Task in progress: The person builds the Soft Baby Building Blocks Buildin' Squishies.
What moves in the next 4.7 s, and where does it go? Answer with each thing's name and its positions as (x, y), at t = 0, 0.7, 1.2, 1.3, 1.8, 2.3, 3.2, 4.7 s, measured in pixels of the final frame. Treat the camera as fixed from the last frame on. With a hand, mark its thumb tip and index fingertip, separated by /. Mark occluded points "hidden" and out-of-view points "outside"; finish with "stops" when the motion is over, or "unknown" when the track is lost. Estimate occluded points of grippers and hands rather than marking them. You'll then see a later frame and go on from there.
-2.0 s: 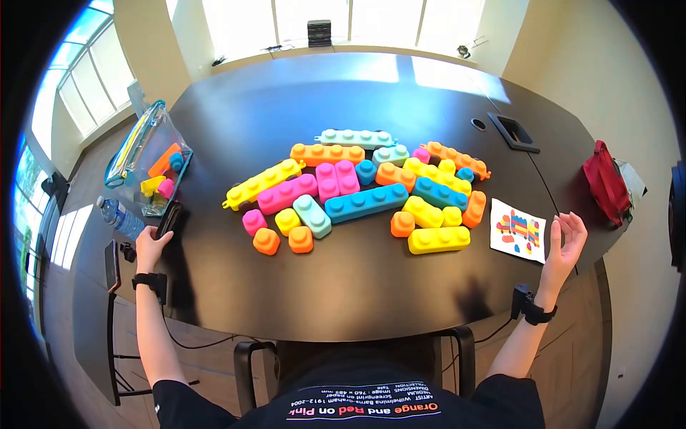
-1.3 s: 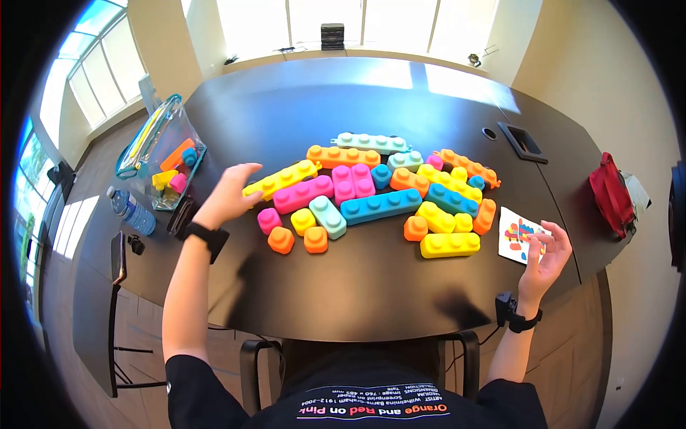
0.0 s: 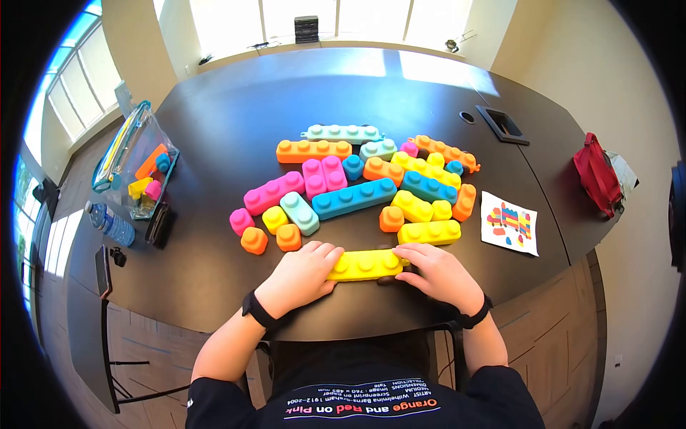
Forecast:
yellow wheeled base block: (362, 265) (356, 265) (353, 265) (351, 266) (354, 266) (357, 265) (357, 264) (357, 278)
pink one-stud block: (241, 221) (241, 221) (240, 220) (240, 219) (309, 262) (317, 264) stops
pink three-stud block: (274, 192) (274, 192) (274, 192) (274, 192) (274, 192) (274, 192) (274, 189) (370, 261)
left hand: (329, 280)/(341, 248) (323, 282)/(325, 250) (236, 229)/(239, 206) (237, 228)/(238, 208) (299, 276)/(315, 248) (314, 278)/(326, 249) (257, 204)/(250, 188) (321, 276)/(320, 247)
right hand: (399, 274)/(397, 249) (392, 269)/(387, 250) (394, 268)/(389, 251) (394, 267)/(389, 250) (396, 268)/(388, 248) (396, 267)/(388, 247) (396, 267)/(391, 249) (382, 267)/(385, 249)

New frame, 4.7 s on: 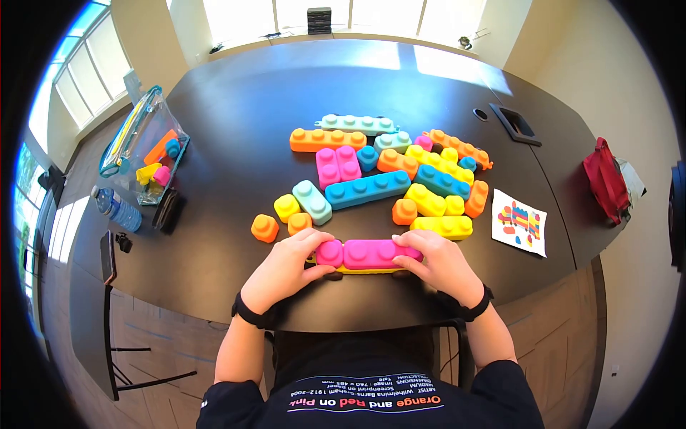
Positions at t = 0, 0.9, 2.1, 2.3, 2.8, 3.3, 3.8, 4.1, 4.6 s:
pink three-stud block: (383, 253) (381, 253) (375, 253) (377, 254) (373, 254) (372, 254) (373, 255) (374, 257) (373, 265)
yellow one-stud block: (286, 207) (286, 206) (347, 250) (349, 251) (347, 251) (344, 251) (345, 250) (350, 256) (346, 249)
mint two-stud block: (312, 202) (312, 202) (312, 202) (312, 202) (312, 202) (313, 203) (320, 182) (382, 220) (391, 246)
left hand: (333, 267)/(333, 237) (280, 214)/(281, 193) (333, 265)/(356, 236) (339, 267)/(360, 236) (349, 266)/(359, 231) (301, 198)/(315, 174) (308, 187)/(309, 165) (365, 229)/(364, 194) (346, 268)/(348, 229)
right hand: (395, 259)/(398, 241) (408, 262)/(402, 235) (398, 261)/(393, 235) (398, 263)/(393, 236) (394, 262)/(390, 236) (396, 262)/(391, 236) (396, 261)/(392, 227) (394, 238)/(400, 194) (402, 258)/(402, 226)

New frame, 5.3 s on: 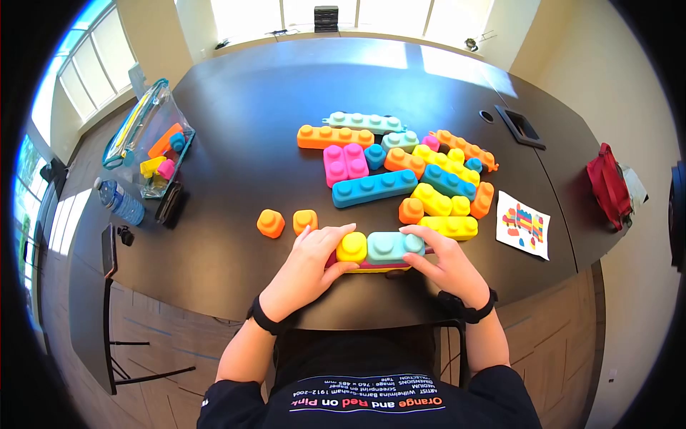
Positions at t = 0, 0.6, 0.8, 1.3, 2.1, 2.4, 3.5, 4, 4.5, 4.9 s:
yellow wheeled base block: (364, 270) (358, 270) (359, 271) (369, 272) (356, 274) (356, 274) (358, 271) (290, 220) (275, 189) (272, 180)
pink one-stud block: (324, 255) (319, 253) hidden hidden hidden hidden (318, 258) (246, 216) (241, 187) (237, 192)
pink three-stud block: (378, 265) (374, 265) (376, 266) (382, 266) (371, 270) (371, 270) (368, 266) (296, 212) (281, 180) (280, 174)
yellow one-stud block: (352, 247) (348, 248) (343, 246) (342, 249) (342, 257) (340, 255) (334, 250) (258, 205) (250, 175) (251, 173)
mint two-stud block: (396, 247) (393, 247) (395, 247) (401, 247) (396, 252) (396, 252) (382, 261) (300, 202) (285, 168) (286, 160)
orange one-stud block: (271, 223) (301, 206) (367, 236) (379, 242) (374, 243) (374, 243) (368, 243) (280, 185) (269, 153) (269, 150)
orange one-stud block: (305, 221) (305, 221) (305, 221) (305, 221) (377, 206) (412, 217) (400, 241) (311, 174) (292, 143) (292, 139)
left hand: (349, 264)/(350, 224) (305, 220)/(299, 188) (364, 250)/(373, 209) (376, 259)/(381, 218) (371, 221)/(381, 178) (387, 247)/(394, 192) (336, 268)/(336, 235) (268, 220)/(261, 190) (258, 191)/(249, 165) (239, 119)/(229, 103)
right hand: (403, 256)/(403, 229) (405, 261)/(408, 228) (403, 261)/(406, 228) (402, 261)/(405, 228) (407, 243)/(422, 185) (414, 237)/(421, 189) (395, 266)/(397, 231) (353, 233)/(356, 180) (365, 237)/(364, 191) (419, 203)/(419, 171)

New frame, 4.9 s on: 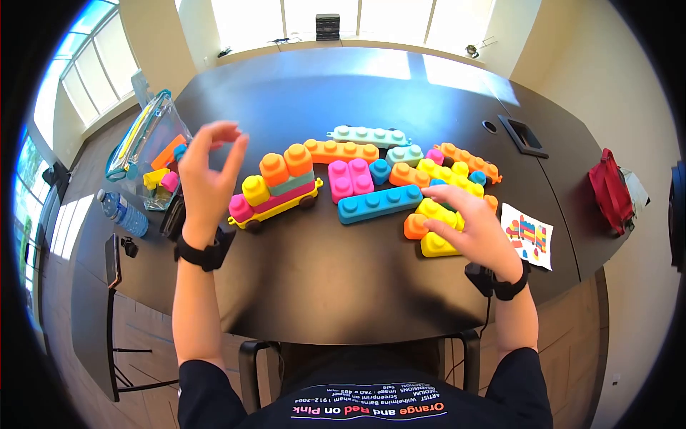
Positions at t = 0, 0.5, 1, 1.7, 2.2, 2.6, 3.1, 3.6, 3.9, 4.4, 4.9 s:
mint wheeled base block: (369, 136) (378, 137) (378, 125) (376, 240) (382, 263) (377, 264) (375, 263) (380, 262) (376, 268) (376, 268) (373, 277)
orange four-stud block: (341, 151) (341, 151) (341, 151) (341, 151) (341, 151) (341, 151) (342, 152) (361, 126) (395, 170) (374, 251) (374, 259)
left hand: (244, 138)/(233, 122) (370, 121)/(371, 114) (368, 124)/(371, 115) (355, 261)/(366, 224) (360, 278)/(373, 248) (370, 269)/(376, 231) (347, 140)/(346, 139) (347, 123)/(348, 120) (365, 166)/(385, 148) (334, 270)/(333, 227) (336, 276)/(335, 242)
right hand: (425, 223)/(425, 190) (432, 249)/(431, 225) (445, 263)/(443, 243) (423, 254)/(431, 228) (407, 268)/(404, 251) (409, 265)/(406, 248) (419, 265)/(420, 248) (426, 265)/(426, 246) (434, 237)/(459, 188) (415, 269)/(417, 231) (416, 271)/(412, 237)

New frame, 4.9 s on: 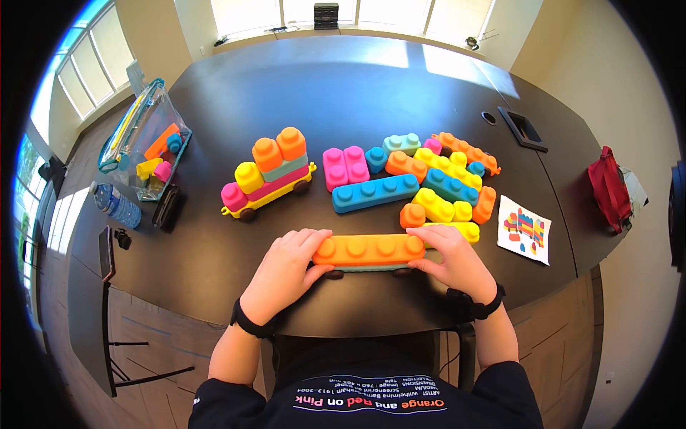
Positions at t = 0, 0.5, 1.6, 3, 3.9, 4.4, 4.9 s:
teal one-stud block: (376, 159) (376, 159) (376, 159) (378, 162) (337, 244) (332, 244) (332, 242)
left hand: (329, 266)/(328, 232) (333, 264)/(332, 226) (333, 263)/(332, 230) (380, 159)/(374, 146) (337, 249)/(342, 227) (341, 259)/(339, 223) (341, 258)/(337, 221)

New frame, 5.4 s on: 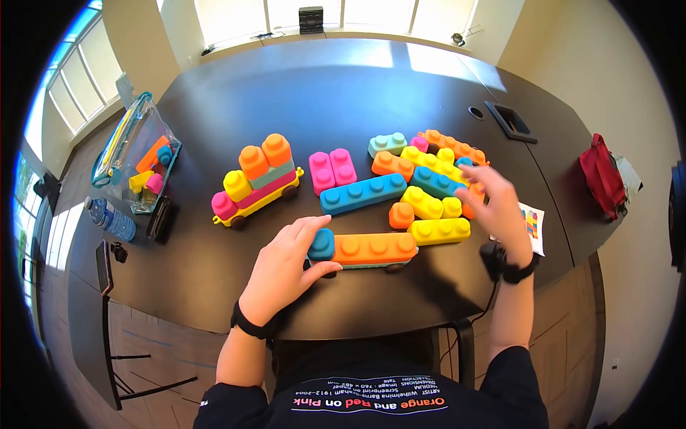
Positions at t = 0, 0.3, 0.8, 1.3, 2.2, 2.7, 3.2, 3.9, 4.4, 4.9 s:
orange four-stud block: (364, 249) (363, 249) (362, 248) (363, 257) (366, 262) (367, 262) (362, 262) stops
teal one-stud block: (322, 245) (321, 245) (322, 245) (325, 245) (322, 248) (322, 248) (321, 247) (319, 248) (318, 261) (320, 263)
yellow three-stud block: (439, 231) (439, 231) (439, 231) (392, 234) (378, 243) stops
pink two-stud block: (322, 172) (322, 172) (322, 172) (322, 172) (322, 172) (322, 172) (322, 172) (316, 166) (333, 236) (334, 241)
left hand: (337, 261)/(326, 217) (332, 257)/(323, 226) (332, 256)/(325, 225) (335, 260)/(328, 225) (330, 260)/(326, 228) (332, 258)/(326, 228) (331, 230)/(329, 212) (303, 172)/(308, 157) (297, 237)/(324, 224) (298, 251)/(329, 232)
right hand: (460, 188)/(462, 165) (450, 220)/(453, 204) (464, 229)/(469, 217) (425, 228)/(430, 214) (400, 248)/(398, 219) (403, 252)/(404, 225) stops

